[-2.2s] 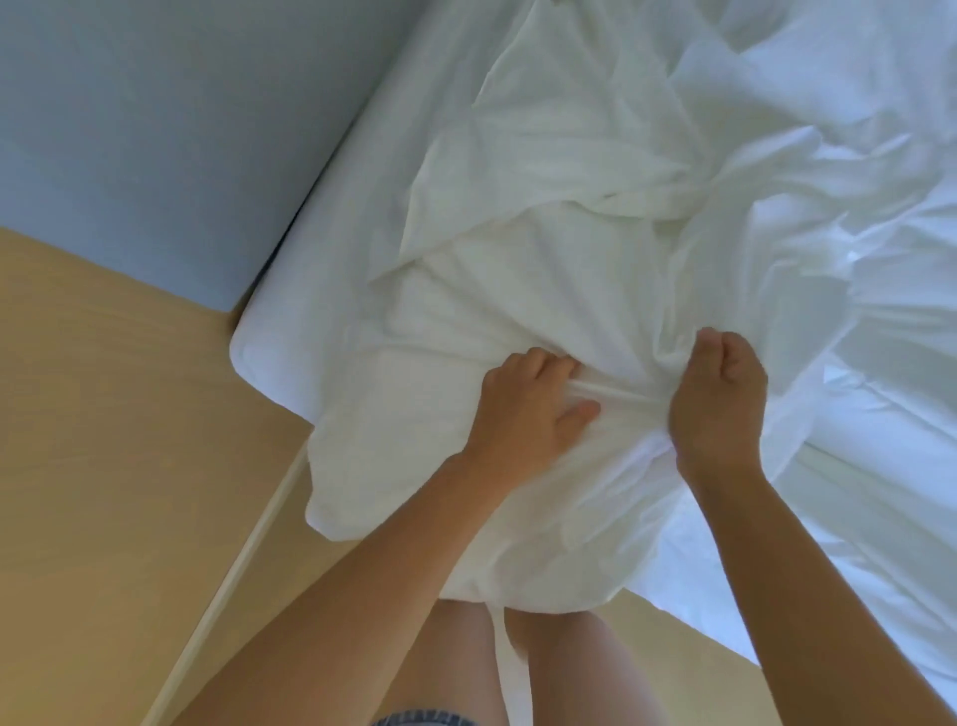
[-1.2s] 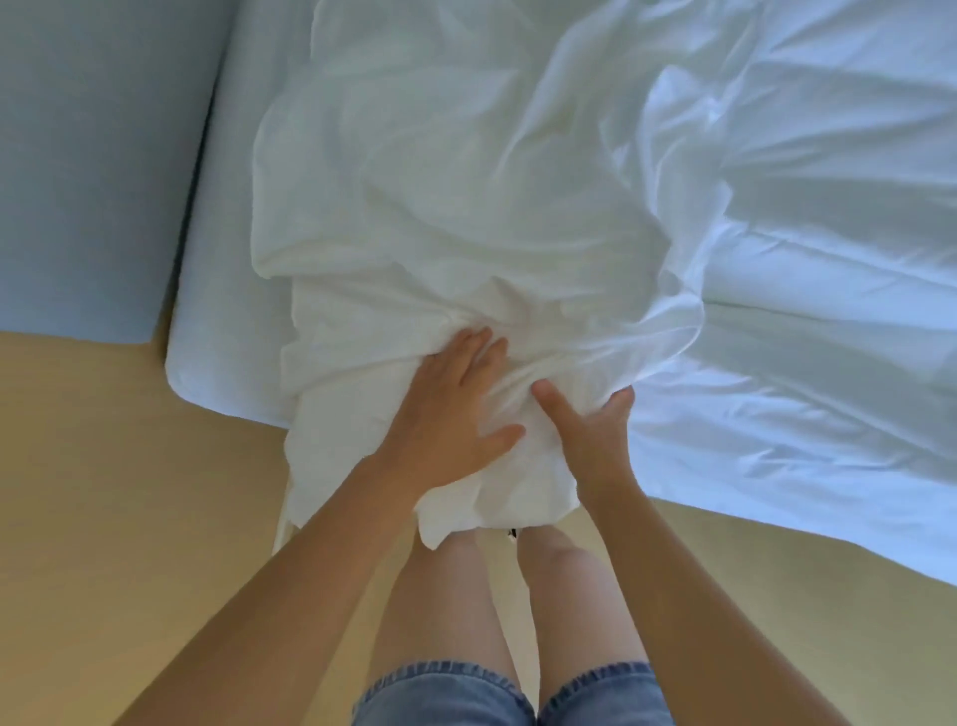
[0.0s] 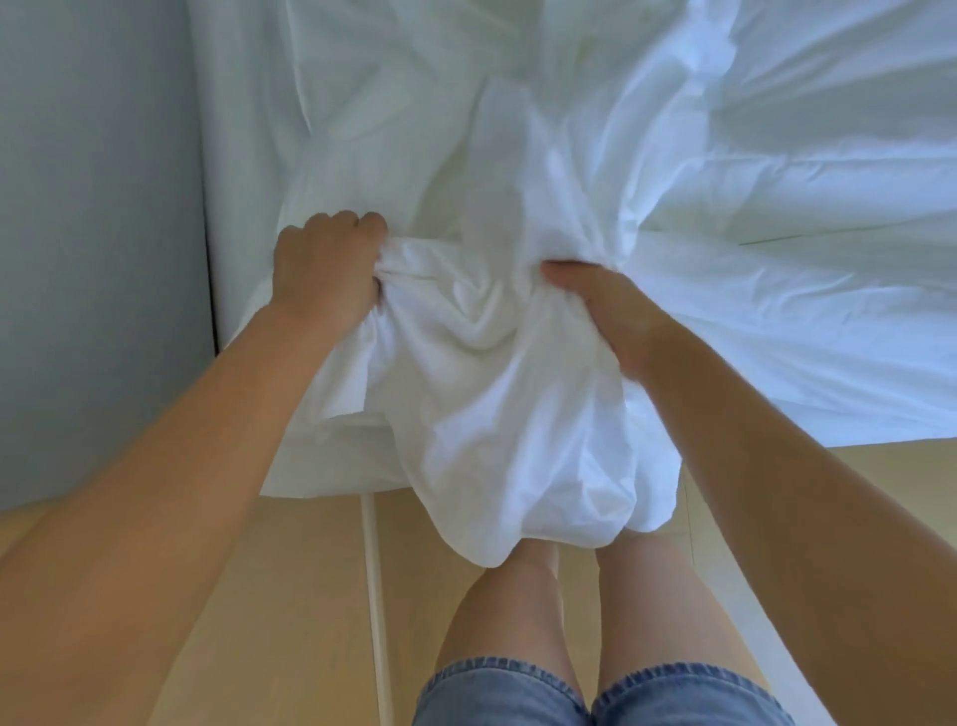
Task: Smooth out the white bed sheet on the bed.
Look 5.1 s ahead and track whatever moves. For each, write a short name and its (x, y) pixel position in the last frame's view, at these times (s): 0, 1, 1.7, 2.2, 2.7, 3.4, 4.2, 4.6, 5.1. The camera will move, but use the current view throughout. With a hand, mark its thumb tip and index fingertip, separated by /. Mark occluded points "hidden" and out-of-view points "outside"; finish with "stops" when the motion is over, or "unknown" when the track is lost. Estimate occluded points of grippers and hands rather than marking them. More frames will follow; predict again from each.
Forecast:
white bed sheet: (486, 240) (537, 240) (685, 212) (816, 202) (924, 188) (843, 177) (626, 163) (528, 219) (613, 100)
left hand: (349, 263)/(362, 234) (385, 361)/(350, 349) (717, 367)/(712, 277) (685, 326)/(692, 307) (831, 466)/(769, 434) (830, 303)/(796, 305) (450, 325)/(421, 347) (395, 430)/(360, 420) outside/(564, 37)
right hand: (539, 276)/(529, 271) (740, 278)/(726, 288) (834, 297)/(805, 295) outside outside (794, 221)/(844, 153) (598, 176)/(616, 196) (488, 269)/(506, 296) outside

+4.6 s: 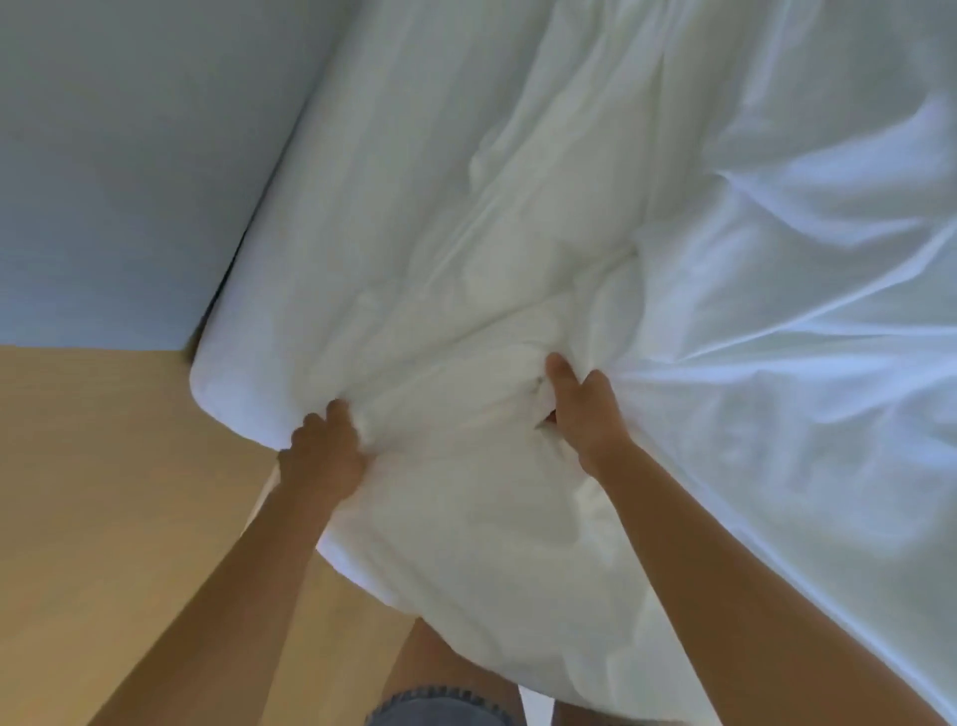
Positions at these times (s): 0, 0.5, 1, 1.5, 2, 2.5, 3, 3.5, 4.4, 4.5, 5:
white bed sheet: (613, 329) (767, 286) outside outside outside outside outside outside (928, 95) (920, 107) outside
left hand: (368, 441)/(340, 409) (884, 159)/(761, 191) outside outside outside outside outside outside outside outside/(890, 29) (865, 246)/(803, 243)
right hand: (548, 354)/(548, 385) outside outside outside outside outside outside outside outside outside (917, 207)/(895, 197)

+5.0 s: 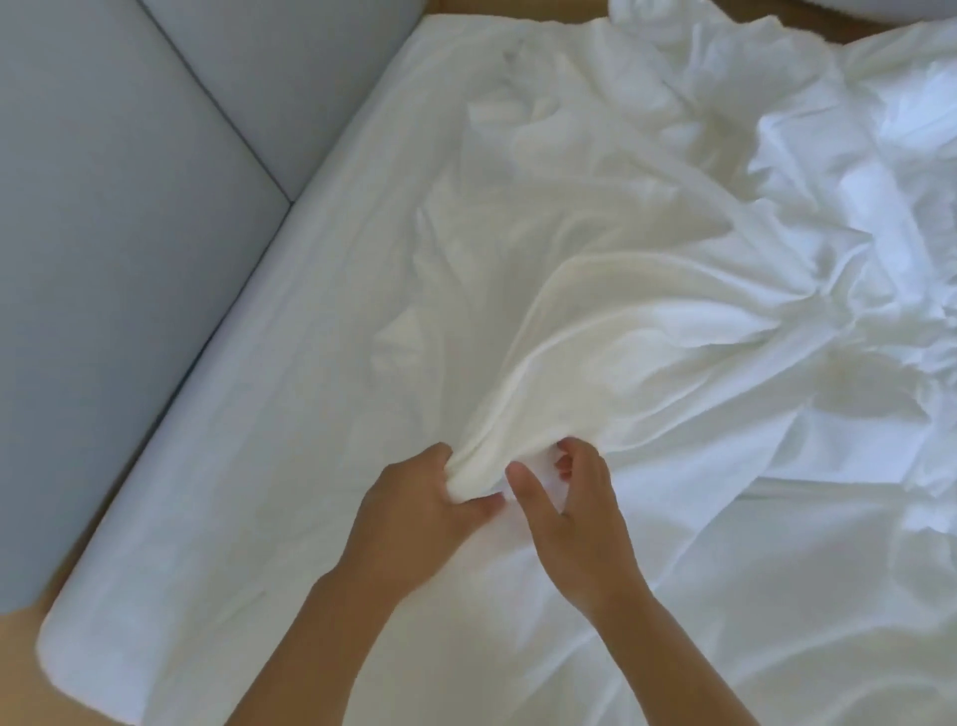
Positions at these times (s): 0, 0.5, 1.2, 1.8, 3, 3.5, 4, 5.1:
white bed sheet: (628, 389) (593, 444) (604, 507) (526, 482) (488, 532) (500, 534) (269, 505) (412, 526)
left hand: (504, 491)/(455, 491) (465, 548)/(442, 480) (422, 410)/(422, 431) (377, 466)/(358, 439) (443, 526)/(456, 488) (398, 591)/(372, 538) (114, 592)/(78, 610) (461, 687)/(444, 574)
right hand: (510, 462)/(545, 437) (525, 493)/(565, 498) (627, 613)/(640, 594) (451, 503)/(497, 498) (458, 503)/(459, 512) (437, 479)/(495, 479) (334, 389)/(376, 386) (515, 691)/(558, 635)

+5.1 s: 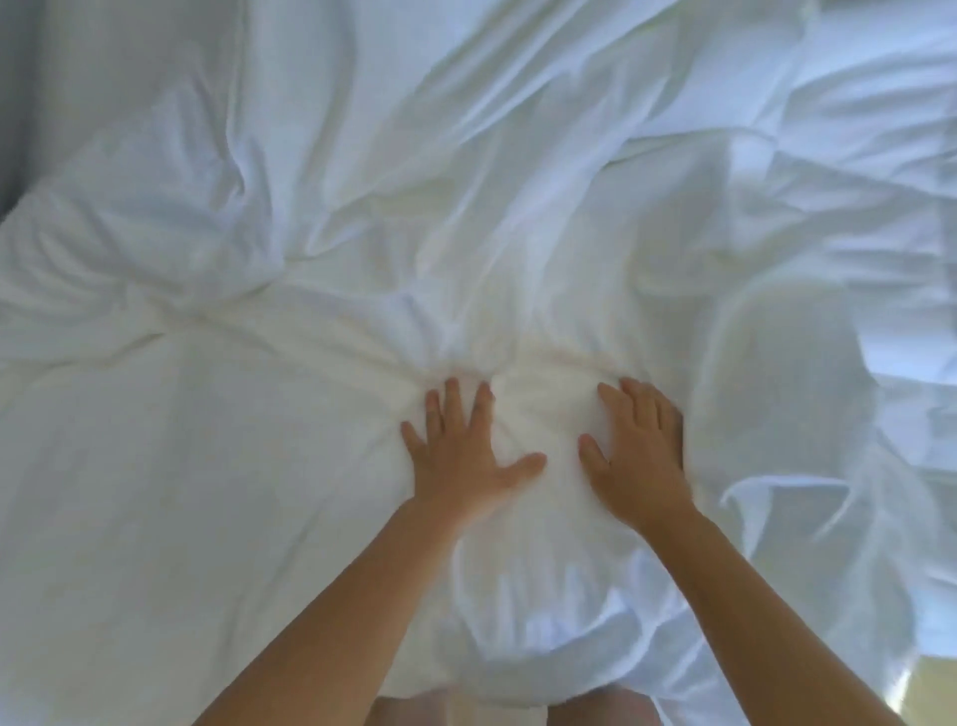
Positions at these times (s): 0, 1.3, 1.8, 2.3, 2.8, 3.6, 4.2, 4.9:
white bed sheet: (434, 344) (742, 529) (771, 542) outside outside outside outside outside
left hand: (539, 452)/(479, 379) (775, 519)/(711, 474) (678, 544)/(680, 535) (674, 609)/(657, 559) (934, 530)/(910, 491) outside/(900, 581) outside outside
right hand: (584, 436)/(605, 383) (825, 656)/(777, 616) (774, 590)/(722, 560) outside outside outside outside outside

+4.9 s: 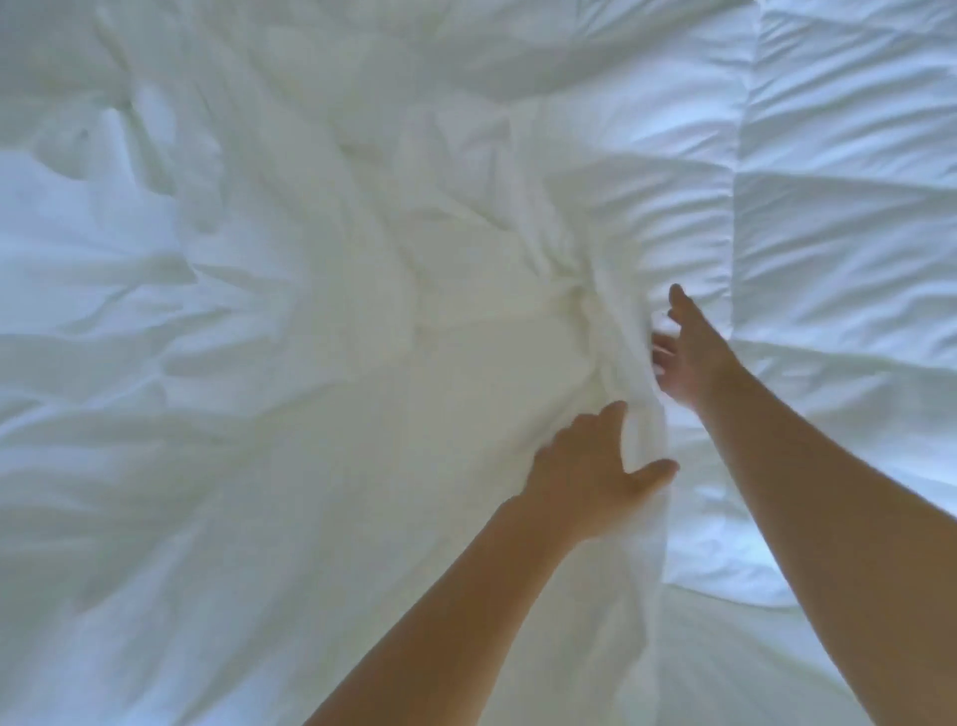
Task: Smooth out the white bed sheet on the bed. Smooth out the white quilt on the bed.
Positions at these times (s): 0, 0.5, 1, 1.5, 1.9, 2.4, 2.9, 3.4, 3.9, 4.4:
white bed sheet: (329, 344) (394, 506) (325, 601) (341, 548) (397, 654) (424, 616) outside stops
left hand: (671, 466)/(620, 399) (675, 627)/(682, 656) (438, 688)/(451, 675) (431, 661)/(435, 666) outside outside outside outside outside outside
right hand: (656, 300)/(637, 318) (698, 558)/(665, 537) outside/(434, 721) (517, 682)/(507, 661) outside outside outside outside outside outside

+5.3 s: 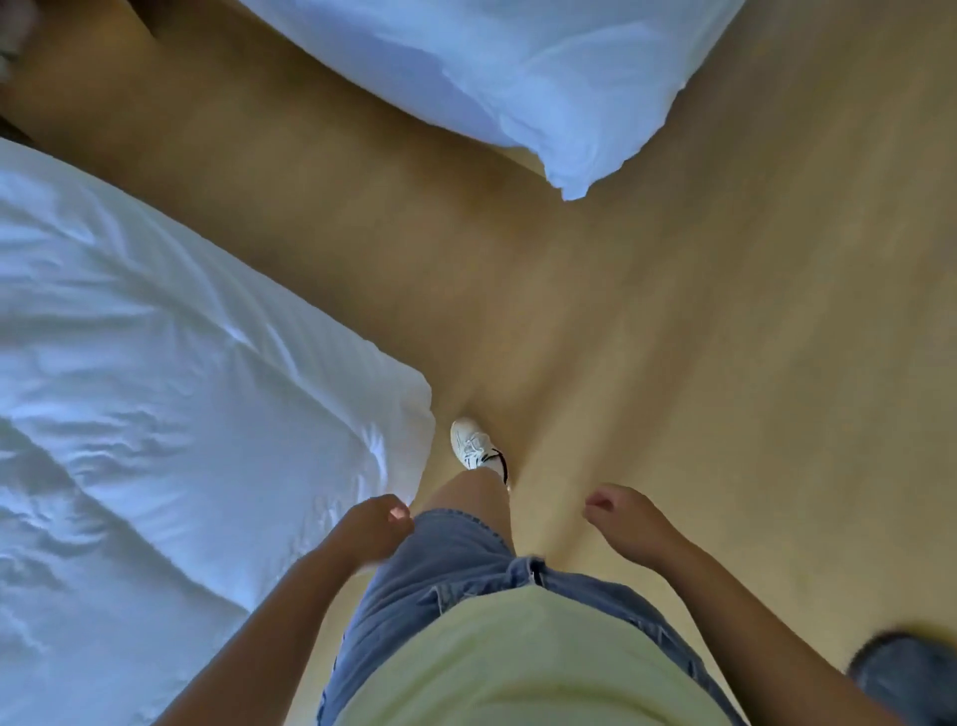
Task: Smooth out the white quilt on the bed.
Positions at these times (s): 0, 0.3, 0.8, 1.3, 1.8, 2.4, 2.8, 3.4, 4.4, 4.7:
left hand: (407, 517)/(408, 514) (389, 259)/(391, 269) (263, 110)/(271, 124) (18, 30)/(38, 42) outside outside outside outside outside outside
right hand: (586, 509)/(586, 514) (522, 267)/(521, 276) (337, 15)/(345, 29) outside outside outside outside outside outside outside

